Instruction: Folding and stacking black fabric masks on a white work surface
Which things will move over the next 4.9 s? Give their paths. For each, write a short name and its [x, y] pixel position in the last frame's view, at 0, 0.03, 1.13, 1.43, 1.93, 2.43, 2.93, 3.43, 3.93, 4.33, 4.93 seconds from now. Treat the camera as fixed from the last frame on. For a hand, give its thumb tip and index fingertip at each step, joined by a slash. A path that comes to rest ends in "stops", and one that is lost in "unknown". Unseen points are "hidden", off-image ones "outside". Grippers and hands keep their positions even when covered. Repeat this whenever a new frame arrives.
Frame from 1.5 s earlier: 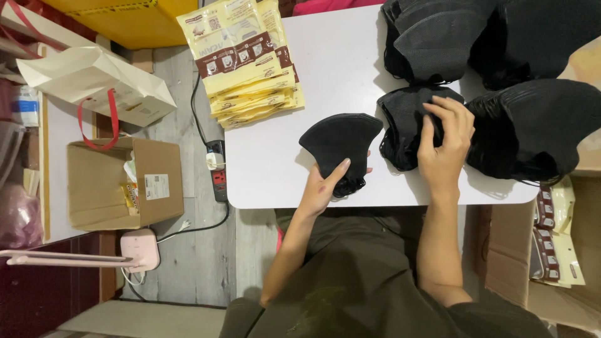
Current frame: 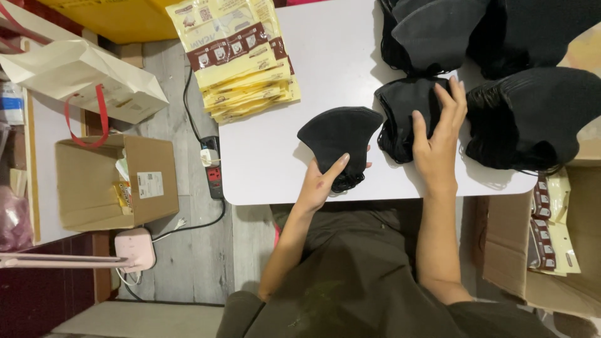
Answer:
black fabric mask: [411, 105] [411, 105] [411, 105] [411, 105] [410, 105] [415, 103] [417, 100] [419, 100] [417, 99] [417, 100] [425, 118]
left hand: [359, 156]/[362, 148] [359, 156]/[361, 148] [354, 155]/[356, 147] [353, 154]/[356, 147] [352, 155]/[355, 147] [352, 156]/[355, 144] [352, 152]/[353, 144] [353, 152]/[356, 142] [342, 151]/[351, 135] [342, 150]/[351, 134] [343, 149]/[354, 139]
right hand: [415, 112]/[434, 88] [416, 112]/[436, 88] [419, 109]/[442, 85] [419, 108]/[441, 86] [419, 109]/[442, 86] [418, 108]/[444, 90] [418, 109]/[436, 93] [423, 111]/[438, 104] [438, 125]/[453, 113] [437, 121]/[443, 115] [453, 125]/[470, 118]

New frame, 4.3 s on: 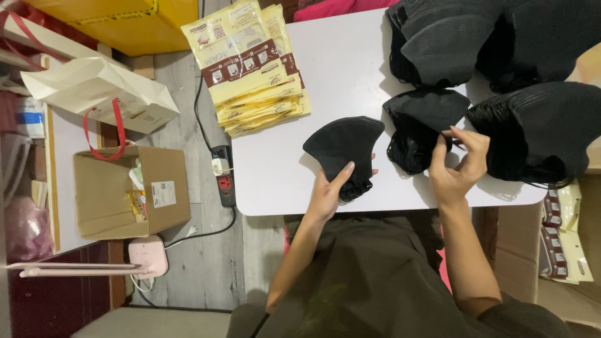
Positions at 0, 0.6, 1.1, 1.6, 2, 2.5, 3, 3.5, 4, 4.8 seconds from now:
stack of black fabric masks: [344, 148] [345, 149] [342, 148] [345, 146] [347, 145] [359, 138] [362, 157] [361, 163] [361, 168] [364, 189]
black fabric mask: [427, 116] [435, 133] [440, 149] [428, 181] [391, 218] [356, 173] [358, 166] [358, 167] [359, 170] hidden
left hand: [353, 164]/[361, 147] [354, 162]/[365, 152] [351, 161]/[362, 152] [355, 159]/[365, 151] [365, 156]/[363, 147] [357, 180]/[349, 161] [371, 183]/[374, 175] [380, 188]/[381, 176] [366, 188]/[364, 169] [369, 198]/[361, 171]
right hand: [446, 135]/[452, 130] [462, 138]/[479, 132] [472, 151]/[471, 146] [467, 172]/[463, 169] [414, 202]/[402, 201] [384, 163]/[384, 157] [388, 148]/[400, 150] [390, 147]/[409, 144] [390, 156]/[399, 131] [369, 188]/[368, 174]

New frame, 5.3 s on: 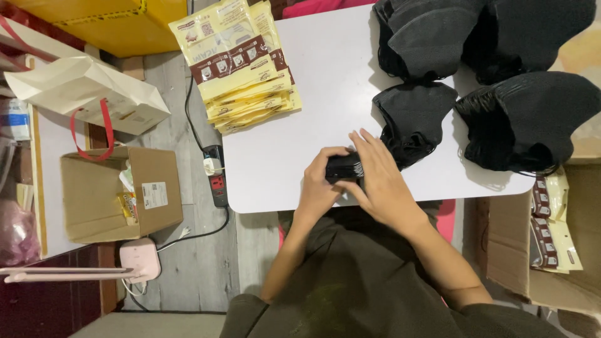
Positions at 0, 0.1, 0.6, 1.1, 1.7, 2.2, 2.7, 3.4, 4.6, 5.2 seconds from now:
stack of black fabric masks: [346, 168] [346, 168] [344, 169] [344, 168] [341, 173] [369, 175] [356, 178] [358, 171] [357, 164] [359, 162]
left hand: [360, 175]/[347, 156] [359, 174]/[348, 158] [358, 169]/[345, 160] [355, 175]/[348, 159] [350, 174]/[344, 166] [348, 183]/[340, 166] [352, 193]/[355, 173] [363, 190]/[368, 173] [371, 189]/[374, 169] [361, 182]/[365, 164]
right hand: [336, 182]/[352, 135] [339, 178]/[355, 134] [336, 182]/[354, 135] [334, 180]/[351, 133] [345, 183]/[343, 162] [380, 169]/[384, 163] [373, 179]/[376, 169] [375, 165]/[379, 147] [376, 154]/[381, 137] [377, 152]/[384, 137]

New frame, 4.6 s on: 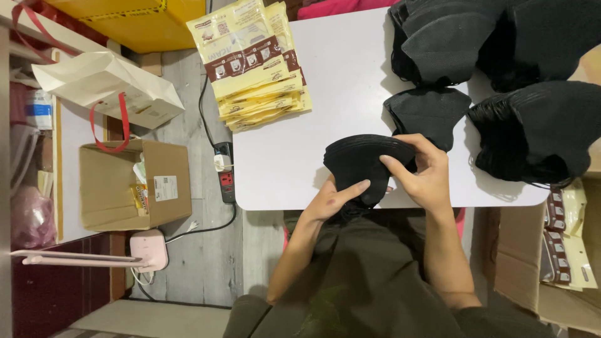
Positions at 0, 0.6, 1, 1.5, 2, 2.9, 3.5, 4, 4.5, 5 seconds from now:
stack of black fabric masks: [362, 165] [365, 163] [362, 155] [353, 147] [349, 145] [346, 145] stops
left hand: [376, 191]/[381, 171] [367, 183]/[371, 165] [365, 172]/[366, 159] [364, 158]/[363, 149] [367, 158]/[364, 144] [365, 158]/[363, 148] [369, 155]/[366, 147] [360, 154]/[359, 142] stops
right hand: [382, 155]/[389, 139] [384, 154]/[392, 139] [387, 148]/[406, 122] [434, 132]/[440, 120] [435, 122]/[462, 98] [431, 125]/[457, 99] [430, 123]/[457, 99] [431, 127]/[454, 104] [433, 137]/[456, 118] [436, 138]/[457, 121]

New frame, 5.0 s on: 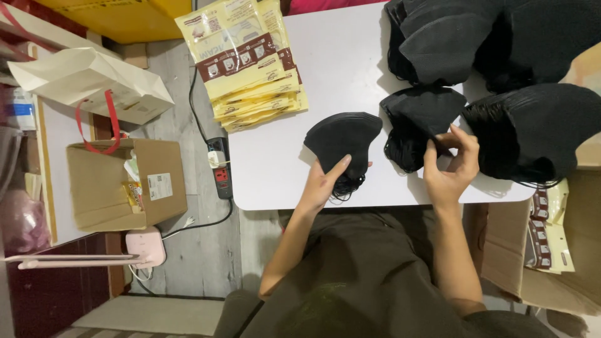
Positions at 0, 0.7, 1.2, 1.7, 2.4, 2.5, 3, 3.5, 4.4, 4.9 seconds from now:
stack of black fabric masks: [344, 145] [344, 142] [342, 142] [345, 139] [348, 147] [348, 147] [348, 148] [348, 155] [356, 171] [351, 163]
black fabric mask: [424, 116] [421, 147] [407, 169] [357, 202] [344, 157] [344, 156] [344, 155] [344, 160] hidden hidden
left hand: [362, 157]/[357, 145] [350, 155]/[356, 144] [349, 152]/[344, 139] [367, 160]/[361, 143] [350, 165]/[350, 152] [349, 167]/[351, 154] [348, 171]/[344, 154] [347, 181]/[345, 162] [360, 179]/[351, 163] [354, 173]/[349, 154]
right hand: [430, 140]/[452, 125] [449, 144]/[445, 144] [434, 153]/[428, 147] [377, 185]/[380, 179] [367, 145]/[380, 145] [369, 141]/[384, 143] [367, 137]/[390, 144] [369, 142]/[400, 122] [356, 176]/[359, 151] [344, 174]/[360, 131]

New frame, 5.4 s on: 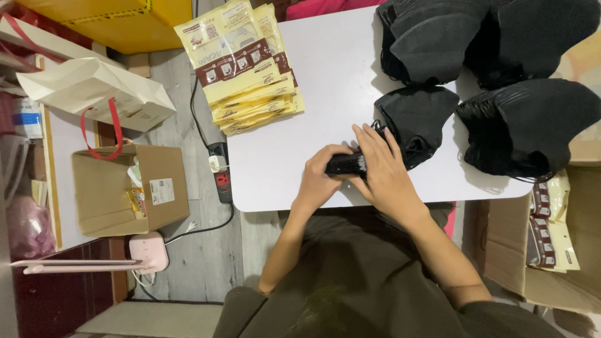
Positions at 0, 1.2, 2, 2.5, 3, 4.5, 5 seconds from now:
stack of black fabric masks: [347, 164] [344, 168] [361, 174] [362, 171] [358, 166] [353, 152] [349, 148]
left hand: [353, 170]/[352, 153] [357, 174]/[347, 161] [353, 172]/[352, 155] [365, 191]/[367, 165] [369, 189]/[375, 168] [370, 167]/[369, 150] [363, 159]/[364, 149]
right hand: [342, 176]/[355, 129] [349, 176]/[348, 154] [377, 173]/[371, 157] [380, 166]/[373, 146] [379, 159]/[377, 141] [417, 129]/[417, 130] [419, 122]/[423, 116]

